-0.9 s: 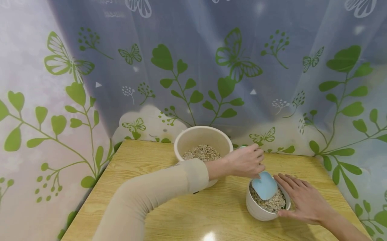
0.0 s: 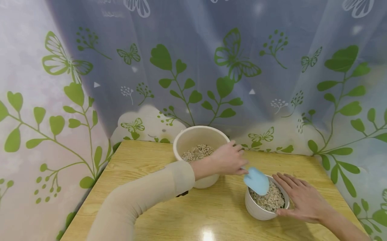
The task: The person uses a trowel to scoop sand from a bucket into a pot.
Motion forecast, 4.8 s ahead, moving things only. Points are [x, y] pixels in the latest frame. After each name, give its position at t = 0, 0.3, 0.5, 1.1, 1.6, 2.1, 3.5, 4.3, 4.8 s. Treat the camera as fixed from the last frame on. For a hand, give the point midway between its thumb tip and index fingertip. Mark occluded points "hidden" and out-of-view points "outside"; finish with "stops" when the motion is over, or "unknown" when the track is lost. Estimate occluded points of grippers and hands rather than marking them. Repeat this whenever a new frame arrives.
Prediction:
light blue plastic trowel: [256, 181] [253, 175] [248, 168] [225, 155] [210, 146] [205, 144] [194, 153] [191, 149] [192, 153]
left hand: [242, 166] [236, 161] [232, 155] [211, 145] [197, 138] [194, 135] [190, 141] [191, 138] [192, 142]
right hand: [268, 189] [269, 187] [267, 184] [253, 171] [237, 161] [229, 155] unknown

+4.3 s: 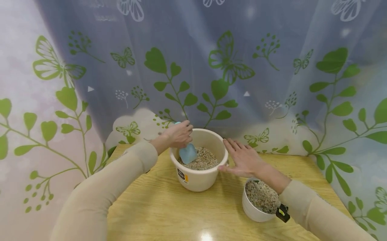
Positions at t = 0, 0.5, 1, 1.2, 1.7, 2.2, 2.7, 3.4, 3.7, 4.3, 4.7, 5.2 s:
light blue plastic trowel: [187, 152] [188, 155] [190, 157] [190, 158] [191, 160] [193, 161] [193, 161] [194, 162] [197, 162] [202, 160] [204, 158] [204, 156]
left hand: [187, 140] [189, 145] [189, 147] [190, 147] [190, 149] [191, 151] [191, 151] [192, 153] [193, 154] [197, 152] [197, 150] [194, 147]

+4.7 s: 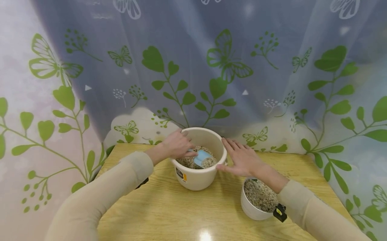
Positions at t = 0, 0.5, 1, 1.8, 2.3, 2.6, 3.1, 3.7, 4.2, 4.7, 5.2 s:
light blue plastic trowel: [203, 157] [202, 154] [202, 152] [204, 151] [209, 151] [214, 152] [222, 156] [230, 167] [238, 173] [245, 178] [252, 182]
left hand: [195, 149] [193, 146] [191, 145] [191, 145] [197, 143] [201, 144] [209, 148] [215, 157] [223, 161] [229, 165] [237, 169]

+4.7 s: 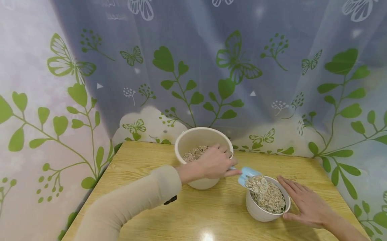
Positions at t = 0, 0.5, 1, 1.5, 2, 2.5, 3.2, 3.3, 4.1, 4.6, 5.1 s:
light blue plastic trowel: [251, 179] [258, 183] [262, 187] [267, 190] [271, 190] [271, 189] [267, 182] [266, 181] [257, 176] [254, 172] [252, 172]
left hand: [235, 166] [243, 169] [247, 175] [252, 175] [256, 176] [256, 174] [251, 170] [250, 169] [242, 166] [240, 162] [240, 159]

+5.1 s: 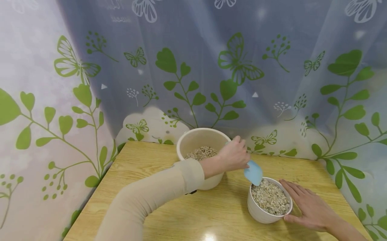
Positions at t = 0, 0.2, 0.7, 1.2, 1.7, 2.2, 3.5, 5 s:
light blue plastic trowel: [253, 173] [252, 172] [249, 171] [248, 169] [241, 164] [226, 156] [205, 153] [203, 157]
left hand: [241, 160] [241, 159] [237, 158] [234, 156] [225, 153] [214, 145] [195, 142] [198, 146]

